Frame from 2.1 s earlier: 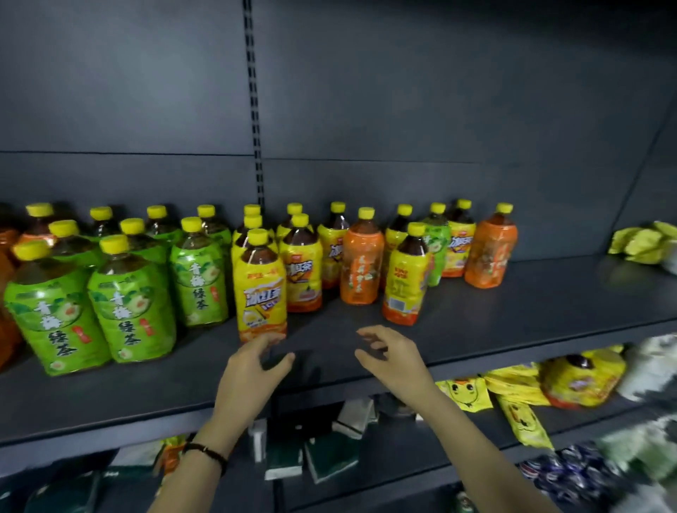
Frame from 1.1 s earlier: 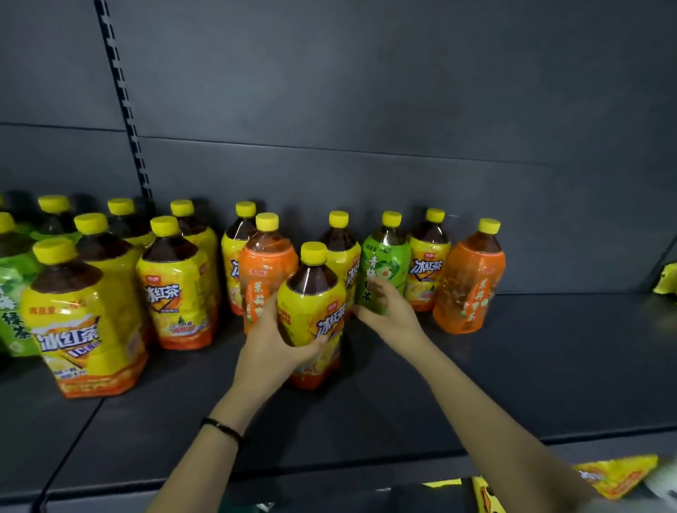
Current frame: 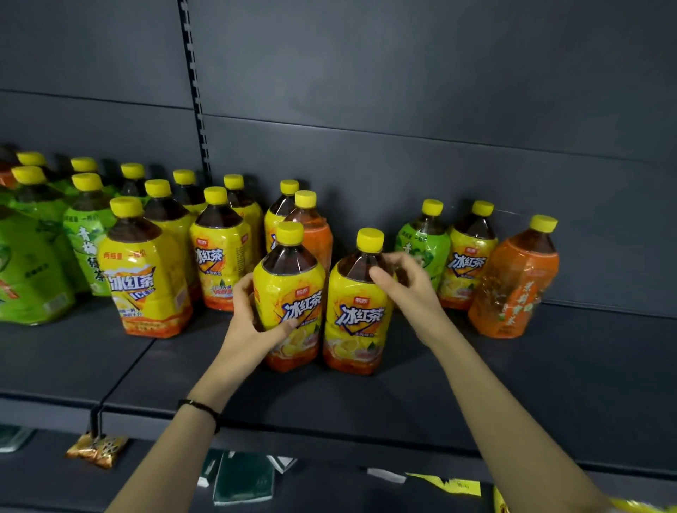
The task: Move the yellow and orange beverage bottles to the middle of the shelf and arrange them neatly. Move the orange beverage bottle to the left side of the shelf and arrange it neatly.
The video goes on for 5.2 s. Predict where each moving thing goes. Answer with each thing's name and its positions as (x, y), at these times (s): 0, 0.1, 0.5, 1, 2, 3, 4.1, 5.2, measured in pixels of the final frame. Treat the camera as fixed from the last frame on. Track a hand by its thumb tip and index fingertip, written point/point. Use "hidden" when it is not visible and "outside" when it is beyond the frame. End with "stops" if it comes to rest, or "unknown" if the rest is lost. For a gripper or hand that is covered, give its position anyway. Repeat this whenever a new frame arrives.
yellow iced tea bottle: (290, 301) (290, 309) (273, 357) (175, 355) (153, 323) (299, 276) (272, 255) (275, 254)
yellow iced tea bottle: (359, 307) (361, 313) (360, 358) (272, 350) (199, 268) (199, 268) (201, 278) (207, 277)
orange jasmine tea bottle: (312, 235) (312, 235) (312, 235) (312, 235) (312, 235) (388, 276) stops
left hand: (300, 324)/(264, 271) (308, 334)/(264, 279) (300, 380)/(235, 316) (193, 388)/(137, 311) (165, 353)/(142, 287) (297, 298)/(275, 265) (218, 295)/(133, 259) (387, 297)/(355, 250)
right hand: (365, 270)/(370, 262) (365, 302)/(373, 268) (338, 372)/(379, 308) (239, 352)/(300, 291) (284, 256)/(343, 241) (378, 280)/(409, 273) (262, 278)/(300, 247) (480, 347)/(516, 317)

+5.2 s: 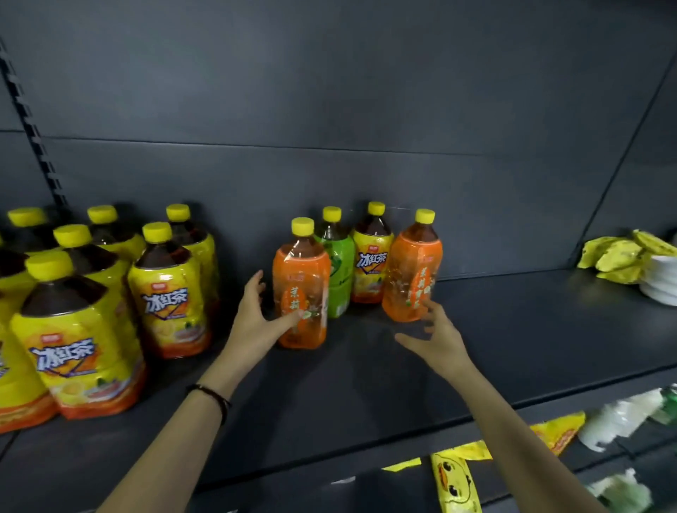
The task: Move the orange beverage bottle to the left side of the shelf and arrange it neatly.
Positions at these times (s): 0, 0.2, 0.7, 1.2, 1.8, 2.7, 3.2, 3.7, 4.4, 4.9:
orange jasmine tea bottle: (301, 288) (302, 287) (312, 295) (260, 346) outside outside outside outside outside outside
orange jasmine tea bottle: (413, 270) (412, 269) (401, 283) (331, 325) outside outside outside outside outside outside
left hand: (303, 311)/(263, 269) (316, 308)/(276, 273) (335, 319)/(286, 295) (285, 373)/(237, 334) outside outside outside outside outside outside
right hand: (395, 336)/(419, 300) (410, 301)/(435, 271) (388, 308)/(408, 270) (307, 364)/(339, 299) outside outside outside outside outside outside

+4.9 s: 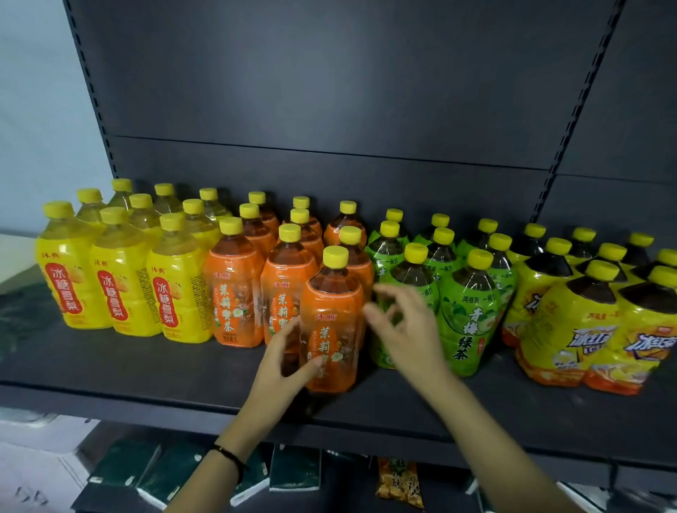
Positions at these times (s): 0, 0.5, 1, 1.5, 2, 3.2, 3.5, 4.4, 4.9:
orange jasmine tea bottle: (357, 269) (355, 276) (355, 284) (350, 278) (348, 268) (342, 246) stops
orange jasmine tea bottle: (332, 324) (325, 325) (319, 325) (319, 325) (321, 324) (346, 300) stops
left hand: (327, 361)/(303, 316) (339, 359)/(294, 303) (336, 363)/(291, 305) (335, 360)/(289, 307) (337, 360)/(294, 314) (336, 332)/(260, 291) (344, 327)/(265, 290) (326, 326)/(260, 286) (314, 335)/(281, 318)
right hand: (360, 303)/(371, 281) (323, 239)/(329, 238) (339, 271)/(338, 240) (337, 259)/(335, 230) (336, 247)/(327, 212) (404, 277)/(423, 239) (381, 342)/(438, 313) (447, 335)/(493, 318) (451, 337)/(487, 320)

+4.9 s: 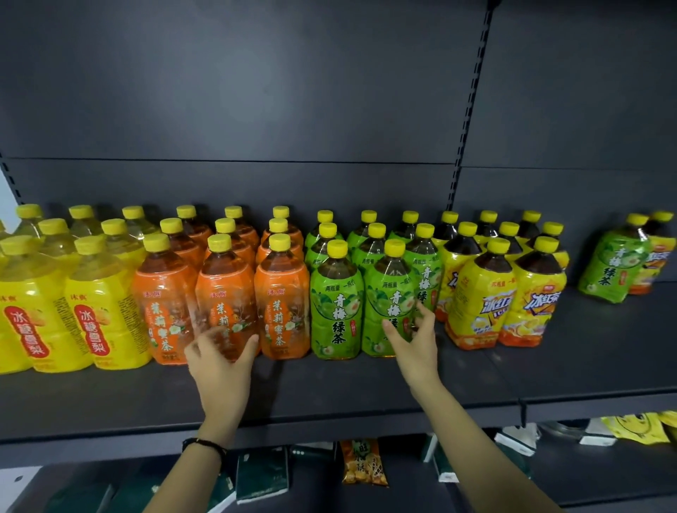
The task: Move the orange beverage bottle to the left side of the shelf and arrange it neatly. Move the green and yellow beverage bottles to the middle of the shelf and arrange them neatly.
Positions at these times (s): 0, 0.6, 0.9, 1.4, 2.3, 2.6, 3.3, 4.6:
green plum tea bottle: (616, 261) (616, 261) (616, 261) (616, 261) (625, 284) (641, 310) (495, 334) (440, 299)
left hand: (257, 338)/(222, 328) (492, 362)/(475, 346) (615, 360)/(593, 338) (630, 287)/(600, 266) outside/(628, 256) outside/(624, 284) (529, 316)/(471, 300) (495, 333)/(483, 329)
right hand: (384, 321)/(414, 301) (556, 346)/(551, 334) (657, 364)/(648, 339) (662, 309)/(664, 289) (648, 297)/(642, 274) (674, 305)/(645, 297) (543, 307)/(544, 277) (551, 321)/(553, 308)

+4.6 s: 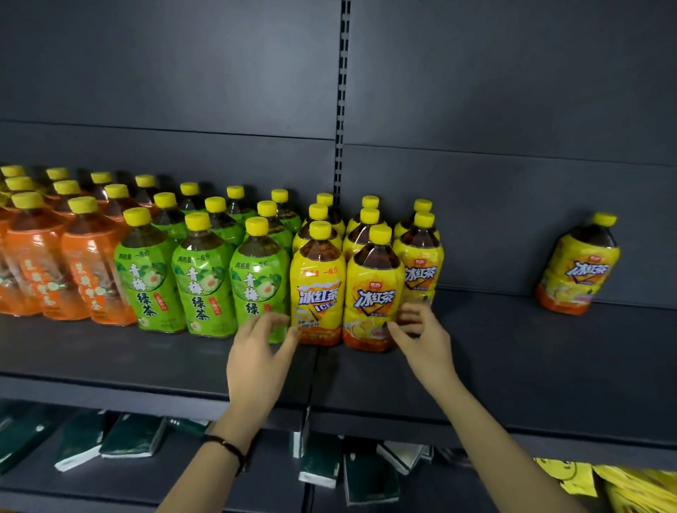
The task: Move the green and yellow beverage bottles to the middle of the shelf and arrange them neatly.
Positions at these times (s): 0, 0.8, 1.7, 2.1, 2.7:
yellow iced tea bottle: (579, 267) (583, 267) (530, 301) (477, 305) (426, 298)
left hand: (294, 327)/(288, 321) (509, 354)/(483, 333) (443, 298)/(433, 288) (400, 249)/(378, 226) (385, 252)/(372, 224)
right hand: (388, 325)/(396, 311) (589, 291)/(608, 270) (540, 306)/(548, 284) (482, 311)/(495, 281) (423, 304)/(455, 263)

